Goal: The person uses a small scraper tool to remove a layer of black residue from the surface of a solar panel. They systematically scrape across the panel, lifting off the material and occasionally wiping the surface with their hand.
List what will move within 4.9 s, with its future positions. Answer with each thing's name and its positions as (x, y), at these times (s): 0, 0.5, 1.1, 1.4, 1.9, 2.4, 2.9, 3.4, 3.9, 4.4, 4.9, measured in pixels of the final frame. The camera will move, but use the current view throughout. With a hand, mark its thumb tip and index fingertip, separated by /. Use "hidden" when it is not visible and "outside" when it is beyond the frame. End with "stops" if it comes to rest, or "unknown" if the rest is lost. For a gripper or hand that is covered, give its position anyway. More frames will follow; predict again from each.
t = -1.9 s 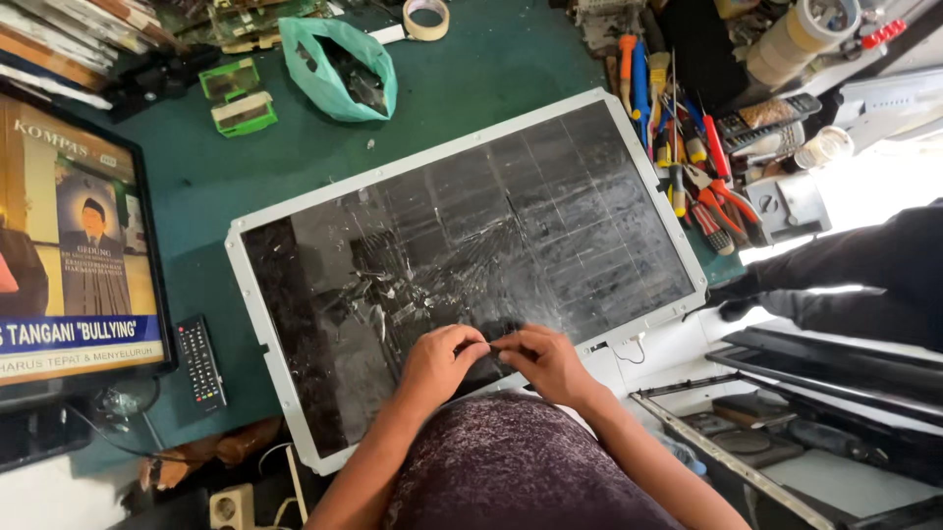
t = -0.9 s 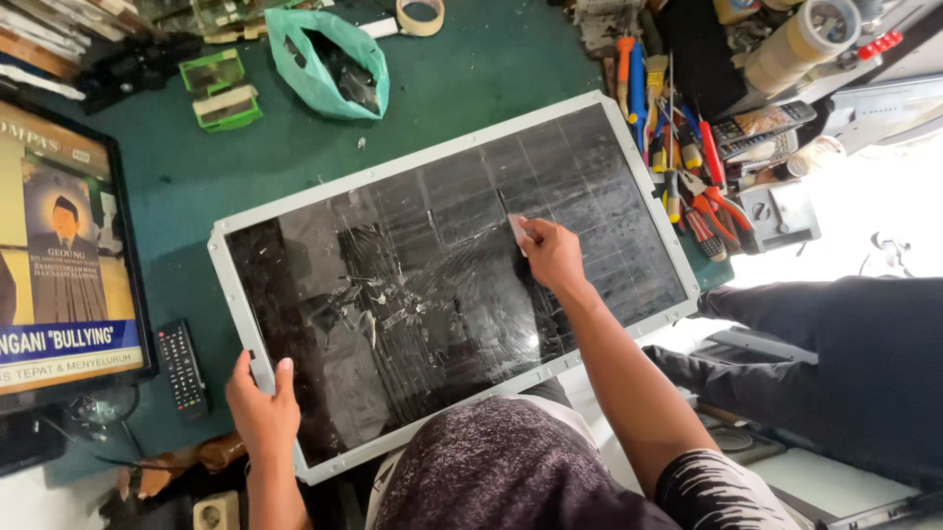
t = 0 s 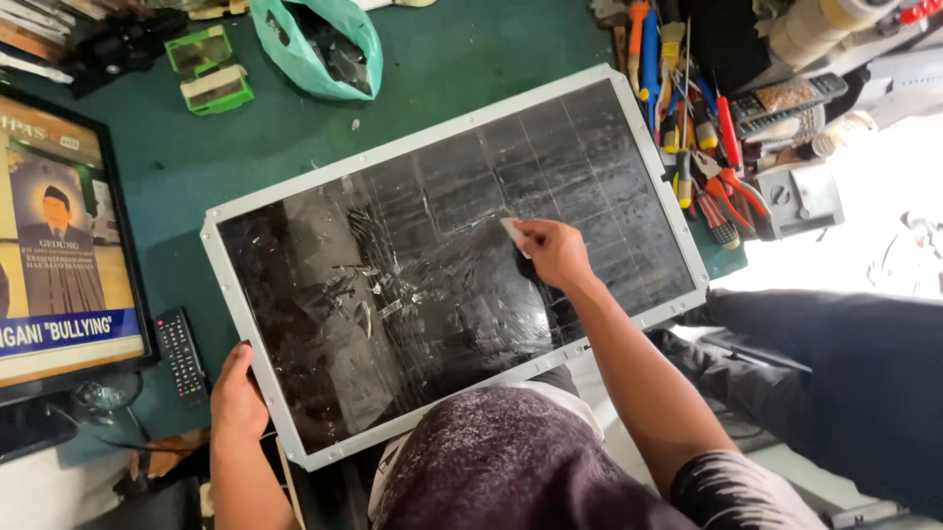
small flat scraper blade: (516, 236) (526, 217) (518, 214) (524, 222) (524, 205) (520, 208) (521, 207) (520, 221) (513, 239) (519, 226) (525, 226)
left hand: (247, 351)/(251, 341) (249, 344)/(250, 338) (248, 341)/(244, 339) (248, 341)/(245, 335) (249, 344)/(248, 339) (250, 340)/(249, 336) (251, 334)/(246, 329) (248, 336)/(247, 333) (248, 331)/(244, 329) (247, 330)/(256, 322) (252, 338)/(257, 335)
right hand: (521, 245)/(519, 230) (531, 224)/(530, 210) (523, 226)/(519, 212) (529, 227)/(526, 210) (526, 215)/(525, 196) (525, 218)/(521, 203) (527, 216)/(523, 203) (524, 227)/(522, 214) (522, 249)/(518, 233) (528, 229)/(520, 209) (531, 230)/(527, 221)

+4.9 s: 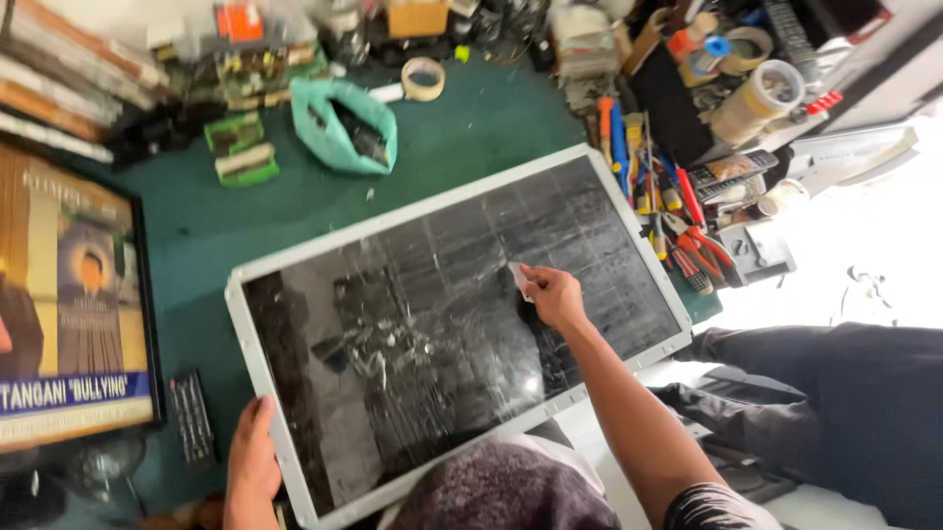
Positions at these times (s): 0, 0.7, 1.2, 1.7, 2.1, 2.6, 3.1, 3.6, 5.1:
small flat scraper blade: (520, 280) (520, 275) (565, 332) (592, 337) (581, 358) (576, 349) (572, 347) (530, 297) (508, 285)
curled scrap of peeled film: hidden hidden hidden hidden hidden (478, 270) (338, 305) (371, 365) (354, 373)
left hand: (264, 397)/(266, 396) (275, 393)/(246, 400) (531, 280)/(498, 256) (549, 217)/(548, 237) (503, 267)/(498, 277) (480, 265)/(473, 276) (333, 300)/(340, 319) (352, 344)/(350, 336) (242, 406)/(244, 396)
right hand: (526, 283)/(521, 275) (524, 270)/(516, 271) (568, 339)/(564, 321) (594, 341)/(592, 336) (585, 367)/(578, 348) (580, 361)/(575, 341) (575, 359)/(573, 339) (534, 302)/(530, 282) (513, 292)/(510, 273)

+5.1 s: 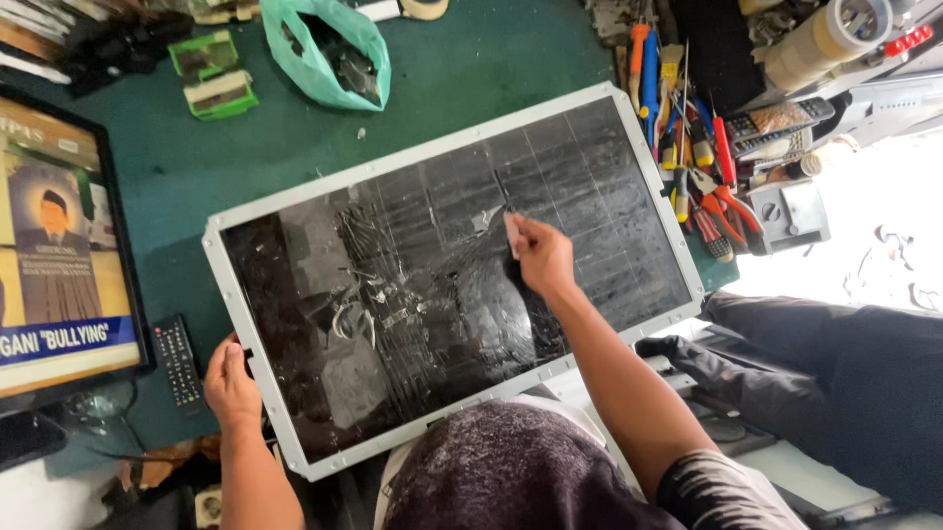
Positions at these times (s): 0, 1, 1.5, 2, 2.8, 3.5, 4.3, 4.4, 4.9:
small flat scraper blade: (513, 233) (502, 244) (506, 245) (512, 230) (514, 233) (491, 261) (481, 262) (494, 256) (513, 232)
right hand: (517, 241)/(515, 220) (506, 247)/(505, 232) (511, 248)/(509, 233) (514, 241)/(514, 223) (519, 242)/(516, 226) (496, 268)/(494, 252) (487, 269)/(482, 256) (499, 263)/(497, 248) (517, 235)/(516, 222)

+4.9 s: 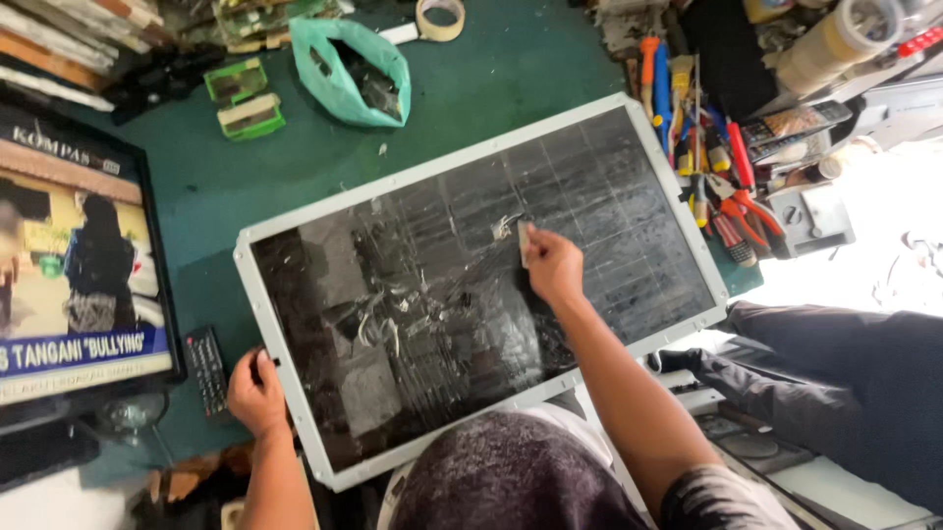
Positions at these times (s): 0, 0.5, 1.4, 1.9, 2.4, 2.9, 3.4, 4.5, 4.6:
small flat scraper blade: (525, 243) (504, 250) (493, 268) (501, 309) (585, 339) (599, 311) stops
left hand: (262, 352)/(258, 351) (260, 348)/(263, 342) (263, 350)/(257, 345) (372, 297)/(362, 285) (502, 229)/(479, 224) (485, 233)/(475, 238) (489, 235)/(474, 240) (478, 239)/(469, 248) (480, 238)/(467, 226)
right hand: (529, 246)/(528, 233) (506, 236)/(510, 264) (498, 276)/(494, 267) (508, 319)/(503, 299) (593, 347)/(592, 326) (609, 320)/(607, 298) stops

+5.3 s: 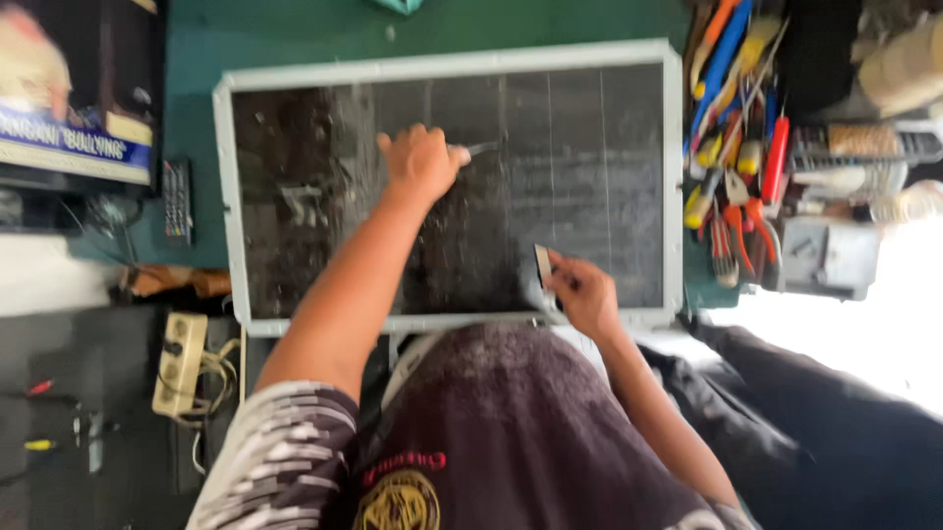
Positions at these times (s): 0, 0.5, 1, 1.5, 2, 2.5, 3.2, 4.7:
small flat scraper blade: (542, 265) (547, 280) (550, 279) (550, 279) (550, 280) (548, 278) (545, 281) (557, 297)
pale scrap of peeled film: (469, 150) (465, 169) (444, 172) (433, 173) (428, 173) (342, 140) (342, 178) hidden
left hand: (461, 152)/(439, 149) (456, 167)/(447, 178) (439, 168)/(428, 184) (423, 165)/(415, 185) (416, 163)/(410, 185) (335, 126)/(337, 132) (333, 174)/(329, 169) (470, 162)/(467, 162)
right hand: (545, 281)/(549, 264) (546, 293)/(552, 271) (549, 294)/(555, 268) (551, 294)/(558, 269) (552, 294)/(558, 270) (549, 291)/(557, 268) (546, 292)/(555, 272) (561, 312)/(569, 289)

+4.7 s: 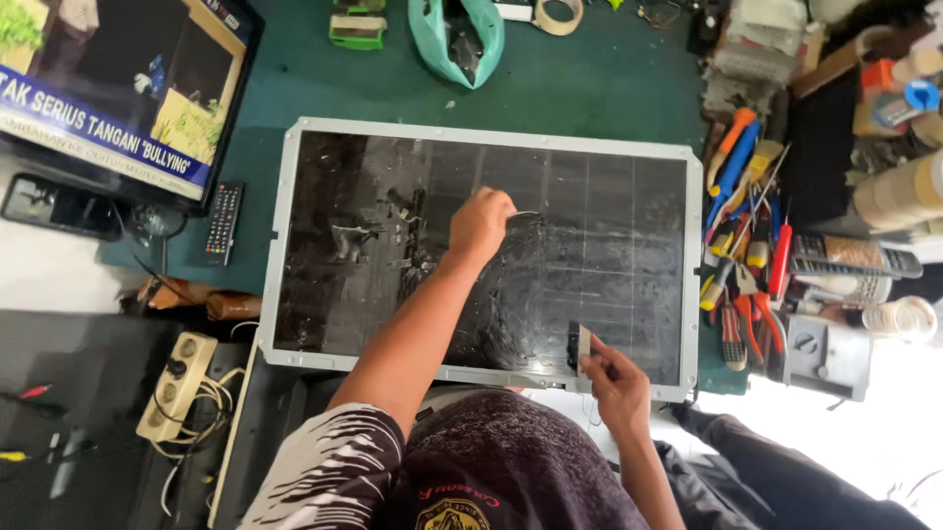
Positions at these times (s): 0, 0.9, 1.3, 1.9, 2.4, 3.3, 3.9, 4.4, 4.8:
small flat scraper blade: (581, 347) (546, 227) (547, 228) (547, 229) (540, 234) (529, 242) (536, 240) (544, 230) (543, 234)
left hand: (511, 210)/(508, 209) (429, 297)/(446, 276) (422, 273)/(434, 263) (422, 276)/(429, 266) (432, 283)/(439, 277) (447, 289)/(446, 275) (430, 283)/(440, 279) (430, 284)/(437, 276) (420, 291)/(439, 288)
right hand: (584, 362)/(592, 342) (547, 234)/(551, 214) (546, 234)/(553, 219) (546, 236)/(555, 220) (538, 241)/(544, 228) (529, 249)/(534, 236) (537, 244)/(542, 232) (543, 236)/(546, 235) (543, 237)/(547, 227)

